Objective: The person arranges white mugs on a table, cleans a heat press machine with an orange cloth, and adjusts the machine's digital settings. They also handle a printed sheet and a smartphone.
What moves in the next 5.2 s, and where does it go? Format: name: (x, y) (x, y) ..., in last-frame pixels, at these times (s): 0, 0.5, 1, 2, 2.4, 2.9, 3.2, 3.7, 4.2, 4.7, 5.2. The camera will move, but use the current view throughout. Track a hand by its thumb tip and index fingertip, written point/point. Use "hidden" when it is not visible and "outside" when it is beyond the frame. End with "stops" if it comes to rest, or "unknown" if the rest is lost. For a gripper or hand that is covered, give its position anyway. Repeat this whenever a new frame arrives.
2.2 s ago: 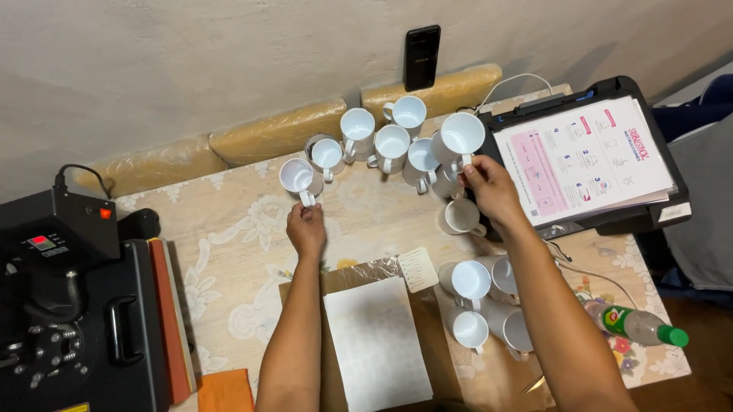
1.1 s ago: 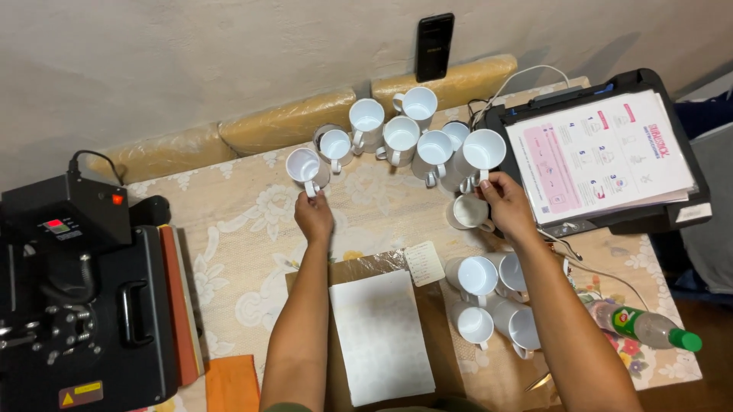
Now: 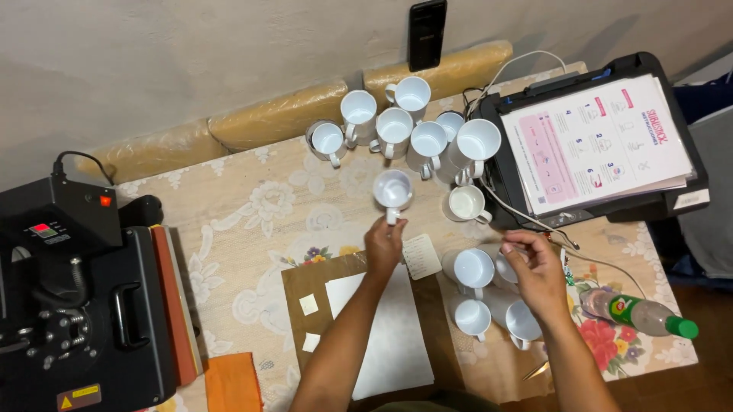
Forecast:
white mug with lavender-tinted interior: (393, 191) (434, 192) stops
small white mug: (328, 141) (328, 141) (328, 141) (324, 145) (317, 189) (338, 271) (363, 269) (370, 270) (379, 276) (393, 277) (400, 278)
printed paper mug wrap: (314, 130) (314, 130) (314, 130) (312, 129) (318, 155) (388, 231) (393, 237) (392, 256) (392, 266) (397, 275) (403, 277)
left hand: (404, 221)/(402, 223) (443, 223)/(436, 228) (433, 231)/(412, 213) (328, 158)/(329, 165) (306, 201)/(308, 211) (309, 277)/(316, 277) (335, 277)/(339, 282) (361, 272)/(351, 279) (370, 272)/(359, 280) (374, 280)/(367, 282) (381, 282)/(371, 293)
right hand: (507, 247)/(510, 237) (506, 257)/(508, 247) (501, 258)/(501, 250) (497, 261)/(497, 251) (437, 269)/(435, 256) (394, 243)/(372, 238) (390, 247)/(385, 262) (402, 269)/(389, 251) (413, 287)/(395, 260) (403, 310)/(392, 281) (402, 315)/(397, 309)

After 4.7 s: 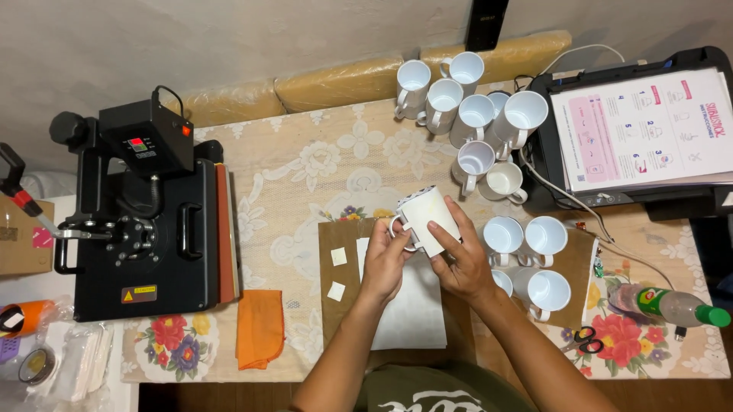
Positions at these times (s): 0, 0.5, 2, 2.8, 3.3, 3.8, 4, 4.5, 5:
small white mug: (427, 222) (434, 222) (468, 203) (467, 205) (453, 205) (436, 154) (442, 148) stops
printed paper mug wrap: (432, 221) (437, 222) (469, 205) (467, 206) (453, 224) (434, 168) (440, 163) (440, 155) (440, 155)
left hand: (408, 227)/(401, 229) (415, 228)/(404, 238) (472, 229)/(452, 217) (464, 233)/(436, 198) (440, 231)/(425, 226) (434, 171)/(423, 180) (442, 167)/(428, 179) (428, 205)/(417, 194) (346, 269)/(340, 264)
right hand: (433, 251)/(427, 221) (432, 252)/(428, 246) (447, 231)/(474, 185) (449, 224)/(475, 193) (436, 228)/(478, 187) (439, 289)/(468, 241) (446, 307)/(472, 266) (440, 299)/(456, 260) (407, 304)/(417, 280)

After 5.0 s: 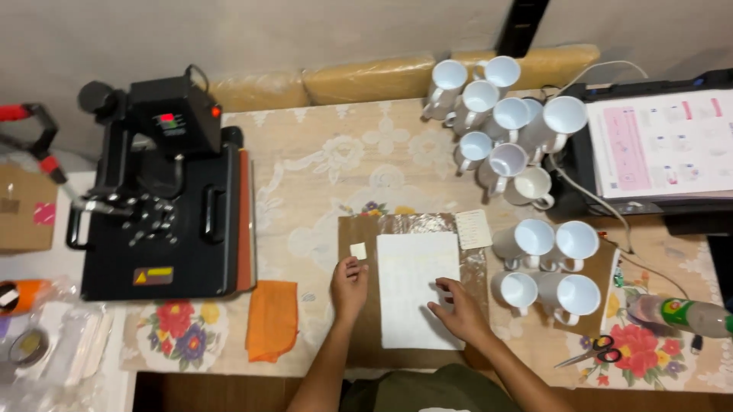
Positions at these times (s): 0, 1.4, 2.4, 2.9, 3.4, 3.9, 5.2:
orange cloth: (273, 320) (274, 320) (215, 335) (162, 269) (203, 195) (216, 198) (191, 178)
left hand: (364, 266)/(357, 261) (273, 323)/(260, 318) (201, 350)/(218, 321) (172, 285)/(178, 266) (226, 205)/(223, 183) (233, 216)/(237, 192) (223, 191)/(234, 188)
right hand: (428, 303)/(437, 281) (308, 327)/(316, 310) (261, 317)/(263, 315) (193, 284)/(199, 277) (252, 298)/(255, 295) (254, 294)/(255, 293) (263, 294)/(264, 293)

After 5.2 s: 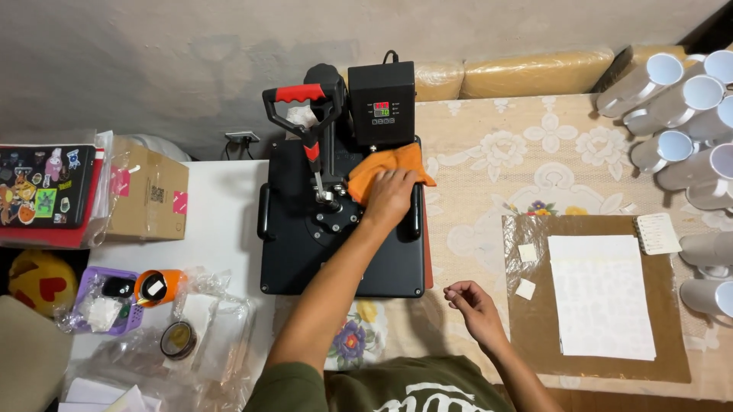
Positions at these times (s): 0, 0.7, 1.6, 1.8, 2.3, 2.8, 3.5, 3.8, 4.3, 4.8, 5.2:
orange cloth: (387, 171) (377, 255) (258, 227) (252, 157) (358, 165) (304, 149) (353, 77) (342, 82) (222, 131) (415, 79) (382, 80)
left hand: (402, 184)/(412, 182) (379, 264)/(385, 254) (257, 228)/(248, 235) (264, 169)/(257, 166) (347, 155)/(341, 156) (299, 154)/(298, 139) (351, 94)/(350, 58) (345, 109)/(354, 79) (189, 125)/(204, 129) (435, 88)/(441, 72) (400, 96)/(388, 73)
right hand: (451, 293)/(448, 292) (373, 169)/(383, 169) (403, 201)/(410, 181) (410, 208)/(419, 186) (411, 206)/(418, 183) (414, 207)/(420, 184) (411, 208)/(419, 185) stops

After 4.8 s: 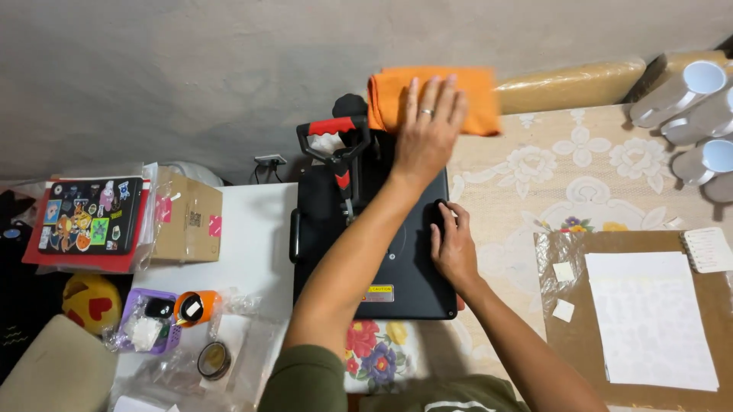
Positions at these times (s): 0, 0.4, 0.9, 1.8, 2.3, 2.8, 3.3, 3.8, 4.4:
orange cloth: (435, 101) (402, 100) (522, 209) (430, 293) (351, 145) (354, 148) (320, 177) (354, 172) (358, 153)
left hand: (455, 108)/(460, 92) (420, 115)/(407, 93) (515, 194)/(510, 202) (394, 306)/(416, 281) (344, 157)/(349, 152) (343, 168)/(352, 160) (305, 179)/(319, 166) (341, 188)/(343, 188) (346, 171)/(353, 161)
right hand: (434, 225)/(441, 202) (432, 227)/(438, 204) (422, 238)/(437, 207) (437, 298)/(430, 253) (429, 285)/(435, 243) (428, 286)/(431, 253) (429, 283)/(431, 254) (430, 283)/(433, 259) (430, 284)/(434, 261)

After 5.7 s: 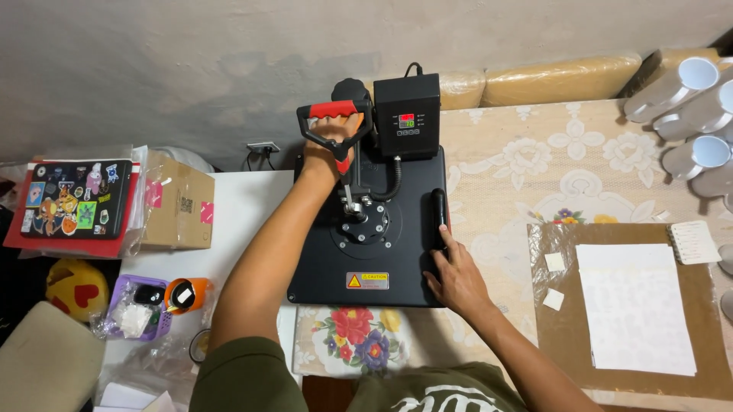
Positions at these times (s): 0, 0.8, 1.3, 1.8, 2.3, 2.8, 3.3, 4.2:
orange cloth: (347, 135) (354, 134) (351, 172) (339, 174) (357, 181) (300, 190) (354, 180) (292, 178)
left hand: (351, 135)/(356, 119) (359, 139)/(358, 118) (336, 189)/(347, 188) (330, 183)/(341, 185) (340, 190)/(351, 194) (287, 199)/(305, 199) (325, 197)/(339, 203) (282, 196)/(293, 193)

